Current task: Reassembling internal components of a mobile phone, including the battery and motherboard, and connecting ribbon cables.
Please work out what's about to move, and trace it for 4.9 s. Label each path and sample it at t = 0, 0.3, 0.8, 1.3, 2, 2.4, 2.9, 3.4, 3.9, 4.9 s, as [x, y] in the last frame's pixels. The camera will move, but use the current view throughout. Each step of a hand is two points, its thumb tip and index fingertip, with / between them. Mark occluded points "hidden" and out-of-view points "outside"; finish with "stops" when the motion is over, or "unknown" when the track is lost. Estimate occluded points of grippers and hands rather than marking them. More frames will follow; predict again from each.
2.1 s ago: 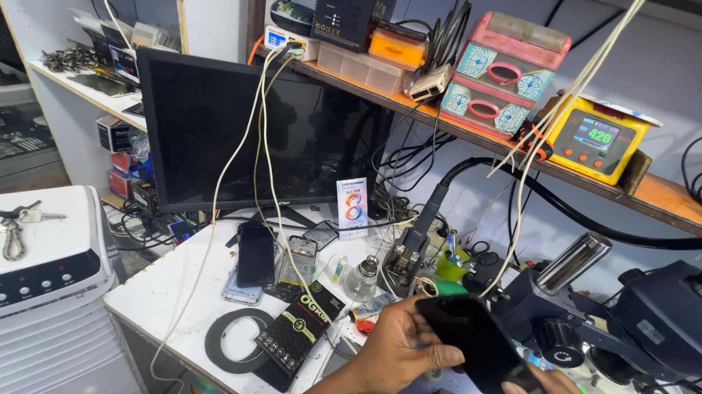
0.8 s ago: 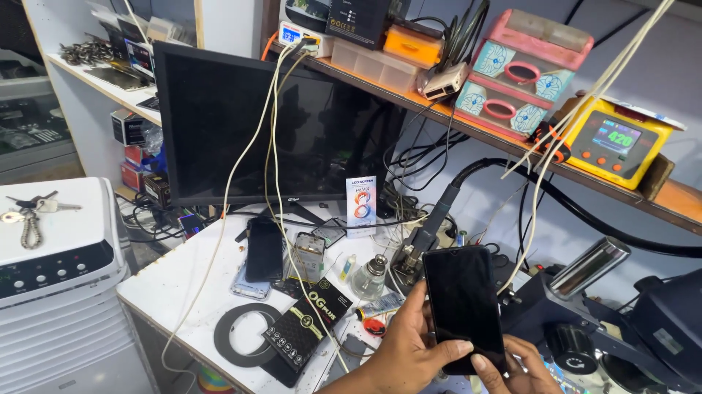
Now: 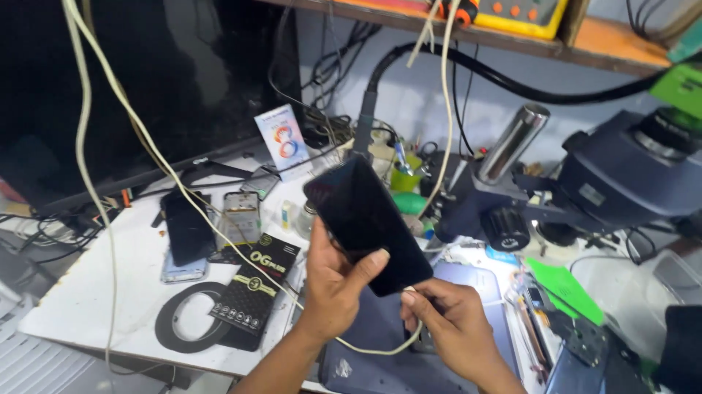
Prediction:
black smartphone with open back: [367, 224] [358, 224] [174, 195] [316, 212] [371, 274] [233, 187] [100, 226] [75, 213] [167, 195] [420, 306]
white charging cable: [263, 274] [263, 262] [275, 286] [265, 255] stops
black OG Plus package: [254, 282] [254, 282] [254, 282] [254, 282] [254, 282] [254, 282] [252, 287] [258, 299] [303, 225] [415, 325]
dark metal circuit board holder: [422, 339] [422, 339] [422, 339] [422, 339] [481, 310] [473, 297] [490, 308] stops
left hand: [383, 254]/[352, 206] [376, 251]/[343, 205] [216, 218]/[115, 183] [350, 256]/[291, 198] [384, 308]/[363, 259] [284, 236]/[192, 182] [132, 247]/outside [150, 236]/[3, 212] [230, 230]/[104, 195] [420, 329]/[417, 285]
right hand: [403, 294]/[404, 315] [399, 293]/[401, 321] [350, 295]/[347, 306] [390, 269]/[378, 279] [467, 334]/[489, 291] [437, 312]/[450, 284] [265, 258]/[267, 240] [283, 243]/[288, 225] [342, 228]/[353, 210] [448, 334]/[456, 330]

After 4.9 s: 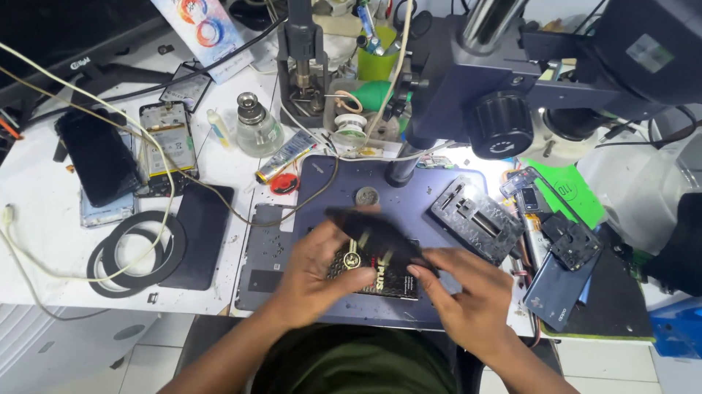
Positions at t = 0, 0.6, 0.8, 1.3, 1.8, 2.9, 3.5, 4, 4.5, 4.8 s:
black smartphone with open back: [378, 239] [375, 267] [395, 268] [396, 263] [406, 267] [398, 263] [393, 263] [403, 261] stops
black phone midframe cover: [565, 232] [565, 232] [565, 232] [565, 232] [565, 232] [544, 242] [469, 222] [531, 201] stops
blue phone back cover: [559, 287] [559, 287] [559, 287] [559, 287] [565, 285] hidden hidden [574, 255] stops
left hand: [372, 272]/[373, 215] [354, 304]/[347, 231] [374, 300]/[377, 230] [386, 297]/[383, 239] [382, 295]/[384, 240] [376, 270]/[371, 228] [357, 254]/[357, 229] [441, 291]/[442, 252] [443, 287]/[452, 256] [442, 289]/[448, 255]
right hand: [414, 265]/[424, 260] [392, 296]/[396, 279] [404, 297]/[417, 264] [404, 299]/[421, 246] [575, 281]/[615, 272] [528, 293]/[635, 226] [456, 257]/[431, 173] [483, 262]/[483, 243] [462, 266]/[460, 260] [464, 266]/[463, 254]

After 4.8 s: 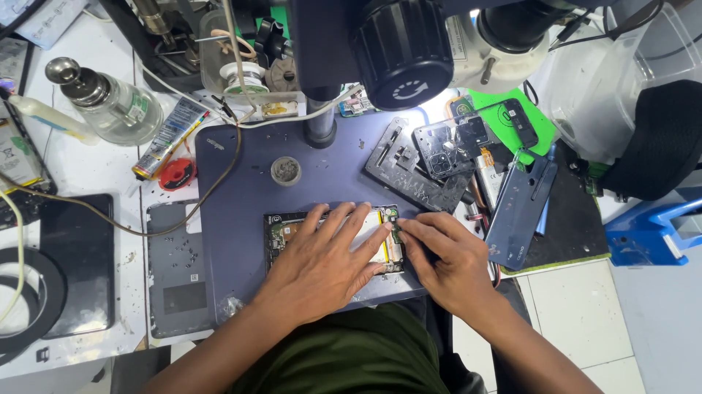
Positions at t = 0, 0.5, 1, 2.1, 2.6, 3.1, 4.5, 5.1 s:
left hand: [383, 266]/[385, 225] [385, 267]/[386, 223] [384, 265]/[385, 222] [383, 265]/[385, 224] [384, 265]/[386, 224] [384, 266]/[386, 224] [376, 270]/[363, 212] [378, 270]/[361, 212]
right hand: [405, 234]/[401, 221] [408, 252]/[403, 235] [409, 252]/[399, 232] [407, 251]/[398, 233] [407, 250]/[399, 233] [408, 251]/[398, 233] [385, 264]/[385, 212] [384, 246]/[380, 209]

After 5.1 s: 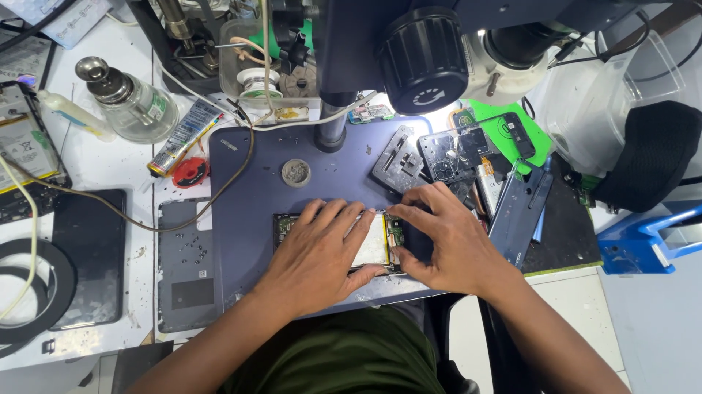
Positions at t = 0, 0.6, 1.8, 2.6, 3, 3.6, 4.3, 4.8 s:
right hand: [392, 245]/[388, 210] [411, 245]/[378, 216] [390, 218]/[402, 222] [392, 220]/[394, 225] [393, 222]/[393, 225] [391, 222]/[393, 222] [389, 222]/[392, 224] [385, 221]/[393, 228]

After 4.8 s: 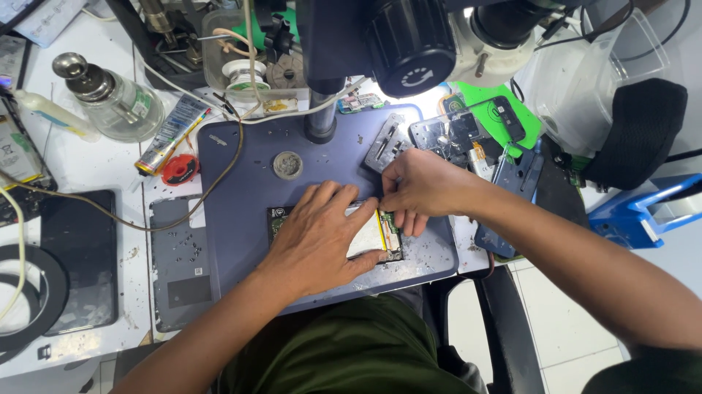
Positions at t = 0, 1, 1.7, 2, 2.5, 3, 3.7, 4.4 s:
black phone midframe cover: [466, 132] [466, 132] [468, 133] [469, 130] [472, 127] [332, 237] stops
left hand: [379, 254]/[374, 208] [380, 255]/[374, 207] [383, 257]/[376, 202] [379, 255]/[367, 189] [274, 213]/[254, 179] [291, 247]/[271, 212] [296, 221]/[284, 194] [314, 263]/[294, 213]
right hand: [379, 209]/[387, 215] [386, 220]/[391, 221] [495, 143]/[518, 119] [506, 124]/[525, 101] [523, 122]/[533, 113] [386, 230]/[394, 199] [378, 268]/[376, 207] [381, 272]/[375, 206]

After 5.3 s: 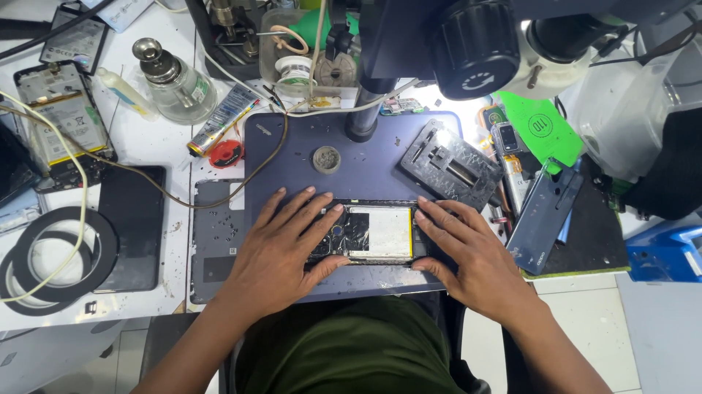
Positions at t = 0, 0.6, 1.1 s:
right hand: [414, 268]/[414, 212] [415, 265]/[415, 216] [397, 297]/[417, 216]

